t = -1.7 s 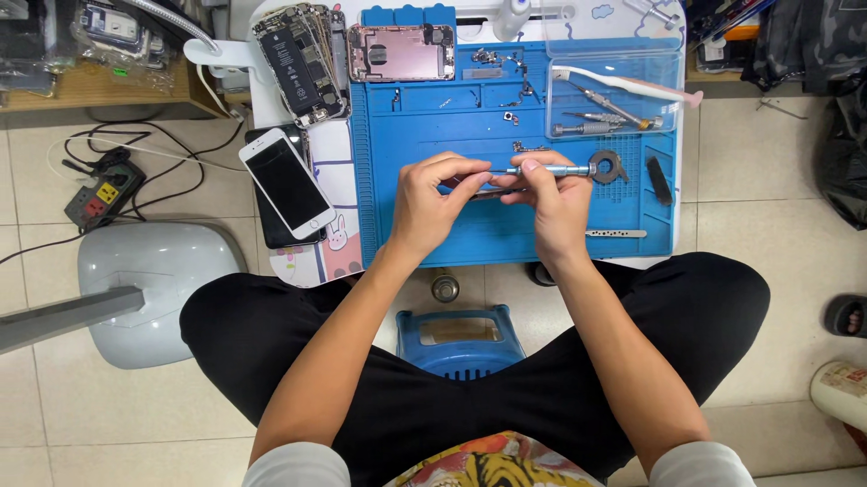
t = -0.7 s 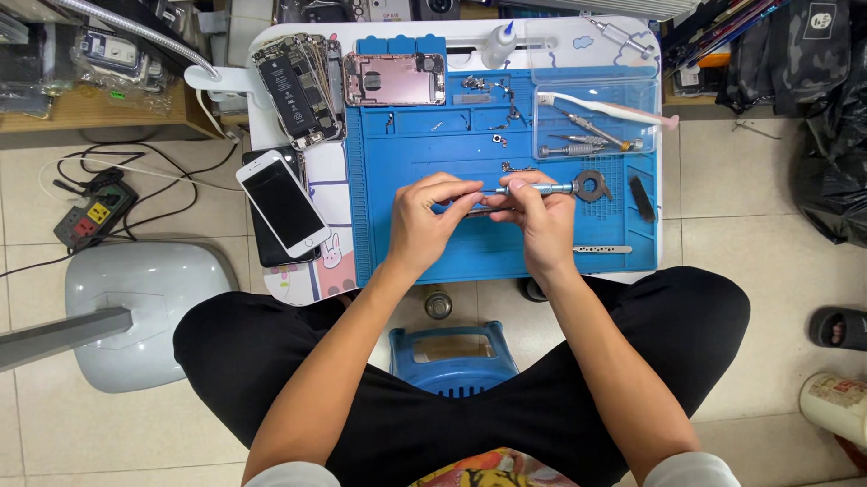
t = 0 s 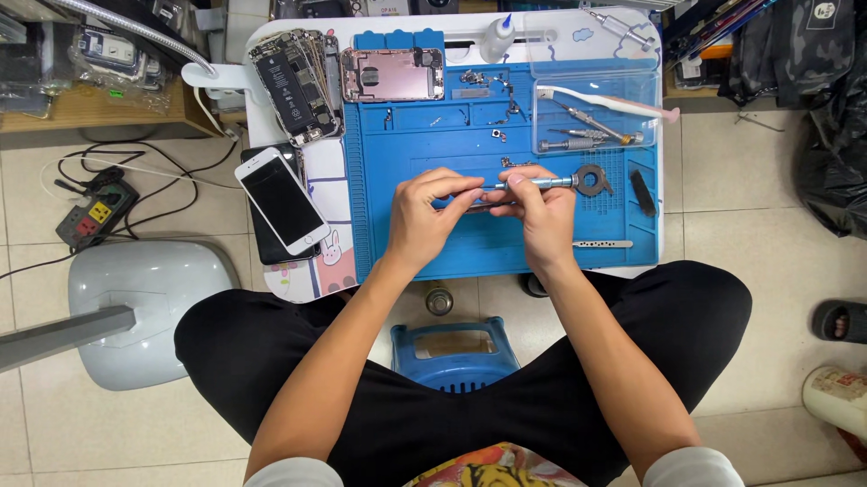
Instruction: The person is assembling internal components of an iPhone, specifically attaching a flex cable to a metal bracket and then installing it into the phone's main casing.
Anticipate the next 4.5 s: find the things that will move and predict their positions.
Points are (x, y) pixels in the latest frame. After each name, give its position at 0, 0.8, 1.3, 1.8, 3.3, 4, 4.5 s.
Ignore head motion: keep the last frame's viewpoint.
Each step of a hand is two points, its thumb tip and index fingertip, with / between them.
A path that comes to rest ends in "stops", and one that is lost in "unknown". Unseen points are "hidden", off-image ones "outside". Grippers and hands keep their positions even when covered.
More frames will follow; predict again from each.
rose-gold iPhone back casing: (484, 206) (483, 205) (483, 204) (480, 205) (468, 204) (458, 205) (457, 205)
blue precision screwdriver: (534, 184) (534, 182) (535, 182) (535, 181) (508, 198) (495, 203) (493, 203)
left hand: (476, 189)/(484, 180) (475, 191)/(480, 184) (476, 192)/(479, 178) (474, 211)/(475, 182) (446, 214)/(453, 205) stops
right hand: (512, 175)/(501, 177) (513, 175)/(503, 176) (512, 174)/(503, 176) (511, 173)/(500, 175) (481, 191)/(494, 198) (470, 195)/(481, 202) (469, 195)/(480, 203)

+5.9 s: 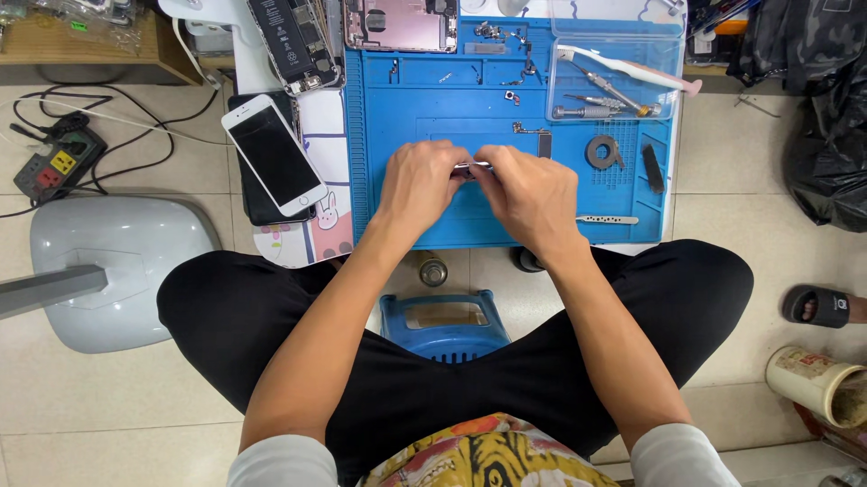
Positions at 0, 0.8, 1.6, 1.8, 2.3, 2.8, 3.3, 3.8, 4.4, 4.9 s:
right hand: (479, 165)/(478, 159) (473, 159)/(486, 165) (481, 173)/(481, 163) (477, 169)/(476, 158) (475, 167)/(477, 157) (479, 165)/(484, 161) (478, 167)/(484, 164) (476, 168)/(481, 163) (475, 171)/(485, 170) (479, 170)/(490, 178)

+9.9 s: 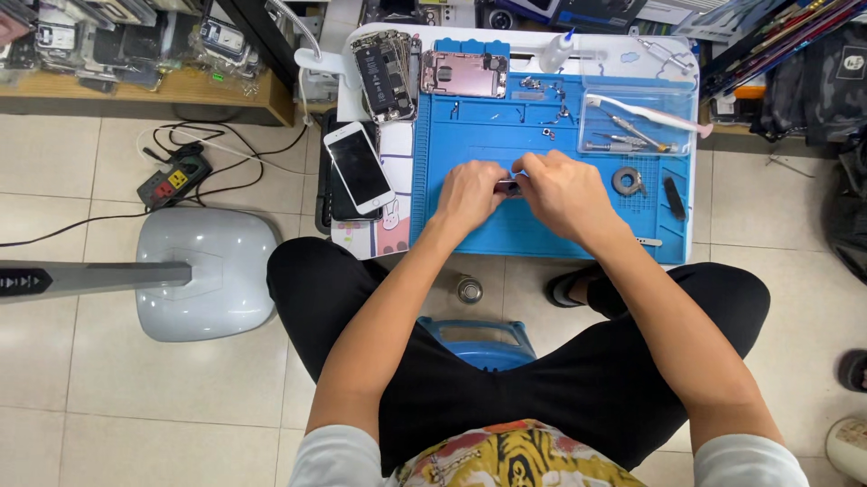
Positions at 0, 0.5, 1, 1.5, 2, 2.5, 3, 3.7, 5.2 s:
right hand: (521, 177)/(529, 177) (520, 178)/(525, 179) (523, 174)/(526, 176) (523, 178)/(524, 176) (523, 181)/(521, 176) (514, 181)/(511, 175) (510, 181)/(507, 181) (511, 182)/(509, 183) (553, 163)/(547, 160)

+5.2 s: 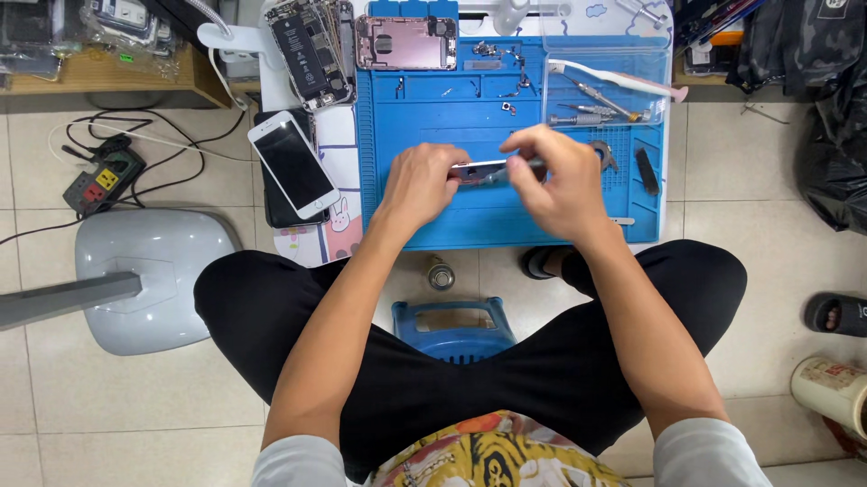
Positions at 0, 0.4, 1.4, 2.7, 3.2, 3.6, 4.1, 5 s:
blue precision screwdriver: (534, 164) (564, 119) (509, 127) (507, 128) (507, 129) (508, 128) (525, 130) (518, 125)
left hand: (454, 181)/(465, 173) (459, 169)/(472, 161) (487, 176)/(486, 161) (446, 120)/(438, 94) (454, 119)/(444, 96) (462, 117)/(457, 93) (462, 121)/(455, 84) (436, 167)/(448, 153)
right hand: (510, 154)/(503, 151) (558, 106)/(562, 106) (500, 117)/(489, 116) (503, 122)/(490, 125) (505, 122)/(491, 126) (509, 121)/(492, 126) (534, 124)/(513, 120) (507, 108)/(500, 104)

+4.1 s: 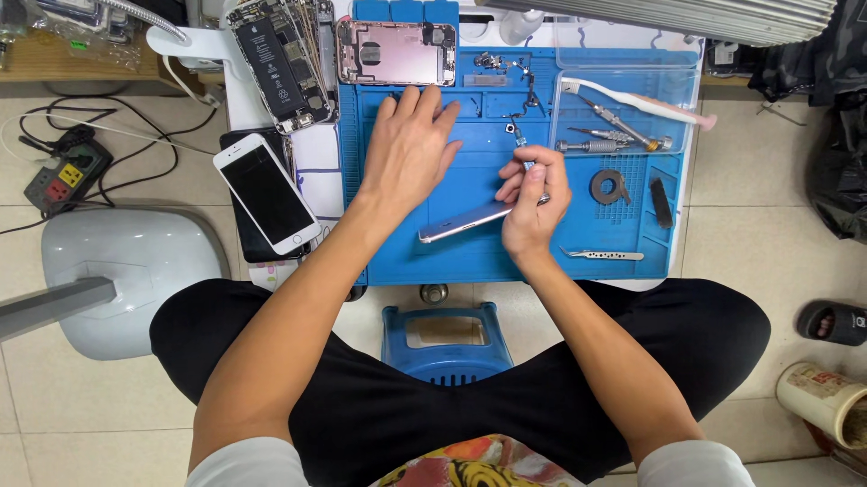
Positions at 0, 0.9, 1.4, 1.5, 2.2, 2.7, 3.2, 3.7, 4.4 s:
rose-gold iPhone back casing: (477, 219) (464, 201) (470, 203) (470, 209) (459, 116) (390, 58) (422, 68) (475, 205) (467, 201)
blue precision screwdriver: (530, 168) (524, 170) (661, 134) (702, 143) (743, 160) (712, 153) (690, 154) (626, 106) (512, 194)
left hand: (459, 144)/(452, 104) (428, 201)/(442, 186) (427, 197)/(440, 192) (424, 211)/(441, 203) (421, 128)/(416, 123) (356, 65)/(352, 84) (377, 75)/(375, 81) (452, 196)/(450, 189) (440, 215)/(442, 193)
right hand: (540, 165)/(517, 154) (512, 153)/(503, 143) (665, 124)/(643, 113) (723, 131)/(681, 131) (799, 153)/(715, 149) (755, 137)/(698, 143) (730, 138)/(679, 140) (617, 112)/(594, 118) (502, 194)/(490, 194)

